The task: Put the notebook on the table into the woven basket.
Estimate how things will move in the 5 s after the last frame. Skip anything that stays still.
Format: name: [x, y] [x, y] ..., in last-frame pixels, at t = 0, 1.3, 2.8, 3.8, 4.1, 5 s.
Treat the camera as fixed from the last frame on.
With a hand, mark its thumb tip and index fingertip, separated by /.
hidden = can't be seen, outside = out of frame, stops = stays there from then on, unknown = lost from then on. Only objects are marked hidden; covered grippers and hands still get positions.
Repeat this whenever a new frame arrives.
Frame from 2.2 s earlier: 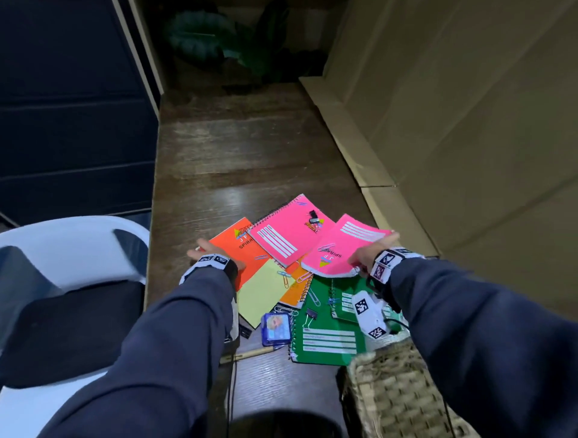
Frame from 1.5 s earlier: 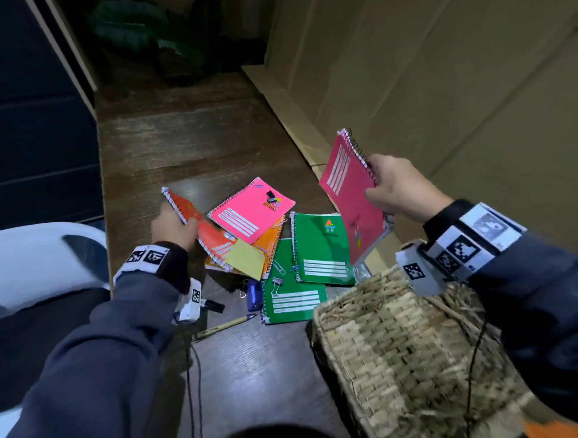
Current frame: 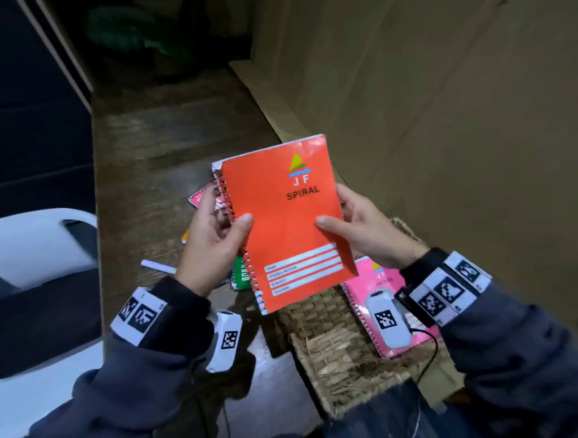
red-orange spiral notebook: [284, 221] [377, 304] stops
pink spiral notebook: [202, 196] [234, 188] [232, 164] [208, 213] [257, 227] [401, 267]
green spiral notebook: [284, 225] [284, 225] [291, 232] [385, 221] [411, 309] [363, 260]
left hand: [249, 214]/[243, 188] [225, 205]/[199, 185] [211, 190]/[213, 182] [183, 234]/[182, 229] [229, 241]/[229, 234] [273, 244]/[271, 236]
right hand: [316, 221]/[309, 194] [327, 228]/[320, 206] [290, 221]/[294, 200] [399, 189]/[386, 195] [391, 269]/[382, 259] [417, 247]/[400, 227]

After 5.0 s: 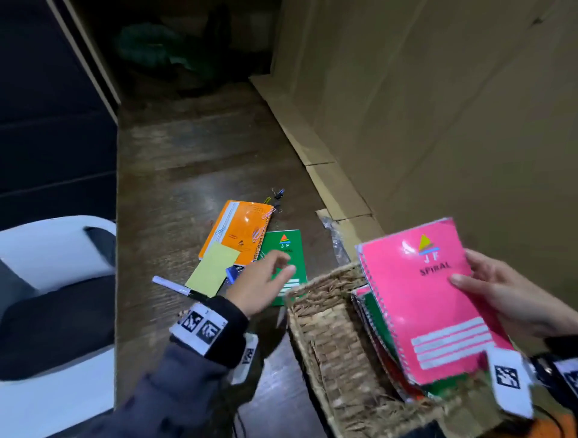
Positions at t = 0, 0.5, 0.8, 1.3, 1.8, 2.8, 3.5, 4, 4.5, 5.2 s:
pink spiral notebook: [429, 300] [427, 349] [411, 336] [411, 336] [411, 336] [411, 336] [411, 336] [411, 336] [411, 336] hidden
green spiral notebook: [285, 262] [285, 262] [285, 262] [285, 262] [278, 267] [279, 262] [307, 214] [480, 368] [506, 406] [506, 406]
orange spiral notebook: [238, 231] [238, 231] [248, 203] [246, 193] [245, 160] [211, 221] [235, 289] [290, 293] [418, 316] [422, 333]
left hand: [293, 267]/[290, 257] [259, 244]/[256, 247] [265, 248]/[263, 244] [257, 235]/[255, 229] [239, 217]/[230, 213] [211, 270]/[204, 278] [224, 288]/[209, 283] [260, 277]/[245, 270] [388, 339]/[394, 319] [314, 300]/[312, 291]
right hand: [448, 281]/[429, 257] [441, 328]/[446, 313] [415, 311]/[414, 297] [359, 264]/[355, 254] [289, 239]/[291, 229] [291, 241]/[289, 230] [341, 176]/[332, 178] [456, 286]/[440, 289] [420, 267]/[423, 267] [439, 317]/[429, 309]

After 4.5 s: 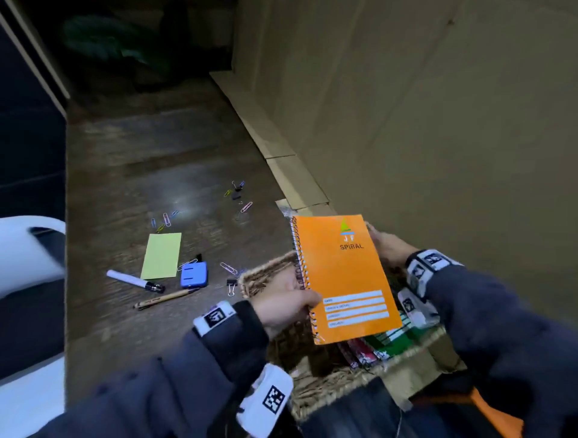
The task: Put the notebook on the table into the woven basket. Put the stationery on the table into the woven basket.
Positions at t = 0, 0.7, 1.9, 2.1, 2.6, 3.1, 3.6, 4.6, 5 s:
orange spiral notebook: [345, 275] [365, 300] hidden hidden [352, 289] stops
small blue box-shaped sharpener: [193, 275] [193, 275] [179, 281] [181, 273] [273, 246] [288, 298] [286, 296] [306, 294] [292, 298]
wooden pen: [165, 298] [165, 298] [168, 294] [177, 293] [188, 284] [210, 270] [261, 287] hidden hidden
left hand: [324, 301]/[329, 283] [262, 276]/[261, 269] [153, 296]/[162, 291] [159, 295]/[169, 289] [175, 287]/[172, 285] [210, 262]/[210, 250] [260, 278]/[260, 263] [273, 291]/[272, 285] [267, 275]/[257, 282]
right hand: [361, 241]/[365, 242] [380, 285]/[372, 278] [191, 282]/[189, 276] [191, 276]/[195, 266] [269, 261]/[284, 250] [278, 307]/[293, 299] [283, 310]/[296, 307] [310, 292]/[318, 295] [298, 298]/[305, 305]

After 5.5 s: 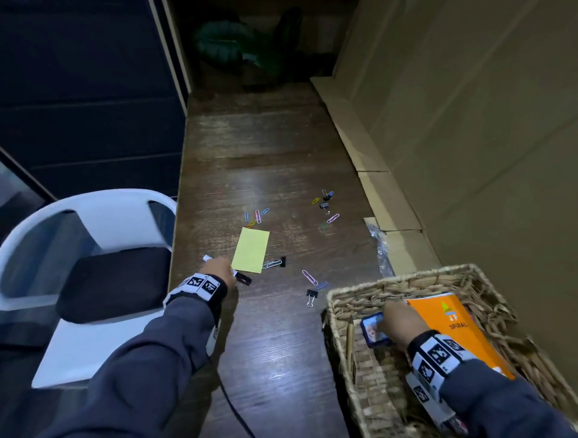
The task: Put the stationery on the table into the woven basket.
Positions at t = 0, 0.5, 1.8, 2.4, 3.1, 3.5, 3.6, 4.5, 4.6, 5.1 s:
yellow sticky note pad: [251, 250] [251, 250] [285, 211] [420, 355] [391, 345] [400, 343] stops
white marker with black cap: [228, 270] [231, 273] [244, 317] [357, 331] [371, 354] [355, 375] [355, 372] [357, 350] stops
left hand: [230, 276]/[228, 279] [225, 273]/[235, 264] [247, 290]/[246, 280] [370, 299]/[368, 286] [385, 324]/[376, 322] [373, 315]/[369, 325] unknown
right hand: [382, 326]/[387, 328] [317, 233]/[336, 240] [303, 199]/[304, 199] [430, 313]/[420, 316] [402, 301]/[393, 301] [414, 290]/[415, 284] [420, 294]/[418, 287] [328, 229]/[326, 230] [310, 234]/[307, 237] [286, 264]/[290, 257]

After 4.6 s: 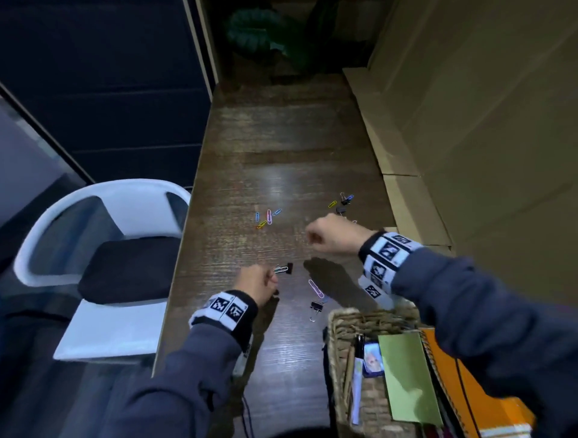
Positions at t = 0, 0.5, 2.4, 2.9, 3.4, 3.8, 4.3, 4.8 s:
black binder clip: [316, 308] [314, 307] hidden hidden [371, 399] hidden hidden hidden
large pale blue paper clip: [280, 270] [280, 270] [280, 270] [280, 270] [282, 271] [286, 276] [268, 284] [268, 288]
small blue paper clip: [277, 212] [277, 212] [277, 212] [277, 212] [277, 212] [277, 212] [275, 212] [288, 202]
left hand: [274, 282]/[275, 283] [303, 304]/[304, 305] [396, 380]/[390, 384] [407, 384]/[406, 389] [279, 272]/[281, 272] [277, 270]/[278, 268] [268, 284]/[267, 283] [264, 281]/[270, 275]
right hand: [316, 245]/[313, 247] [291, 272]/[295, 265] [441, 357]/[442, 359] [438, 344]/[441, 349] [347, 235]/[347, 239] [300, 222]/[298, 229] [280, 212]/[276, 208] [289, 200]/[285, 199]

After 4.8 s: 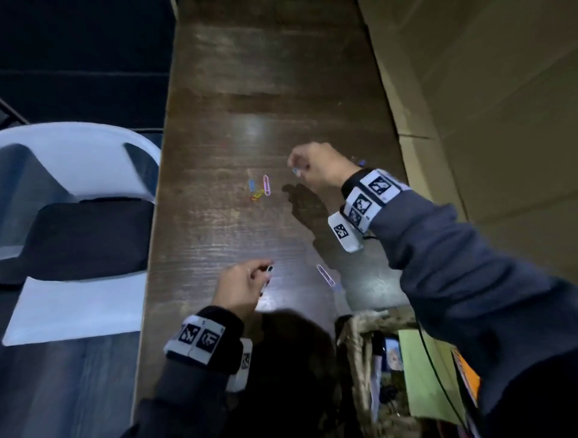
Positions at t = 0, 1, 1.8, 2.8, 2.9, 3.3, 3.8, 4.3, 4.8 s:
large pale blue paper clip: [267, 274] [409, 395] hidden hidden hidden hidden hidden hidden hidden
small blue paper clip: [296, 171] [392, 353] hidden hidden hidden hidden hidden hidden hidden
large pink paper clip: [326, 275] [326, 275] [326, 275] [323, 276] [321, 272] [323, 256] [412, 370] hidden hidden
large pink paper clip: [363, 200] [363, 200] [363, 200] [362, 197] [359, 197] [360, 206] [437, 218] [504, 323] [505, 363]
left hand: [267, 272]/[273, 262] [400, 369]/[410, 366] [424, 362]/[421, 378] [318, 272]/[315, 266] [314, 269]/[315, 265] [325, 260]/[325, 258] [427, 368]/[426, 350] [413, 403]/[410, 387] [427, 369]/[434, 376]
right hand: [298, 169]/[291, 167] [400, 391]/[393, 382] [481, 365]/[480, 377] [373, 193]/[364, 196] [368, 197]/[360, 195] [366, 204]/[368, 206] [438, 220]/[432, 211] [506, 313]/[508, 312] [510, 354]/[510, 351]

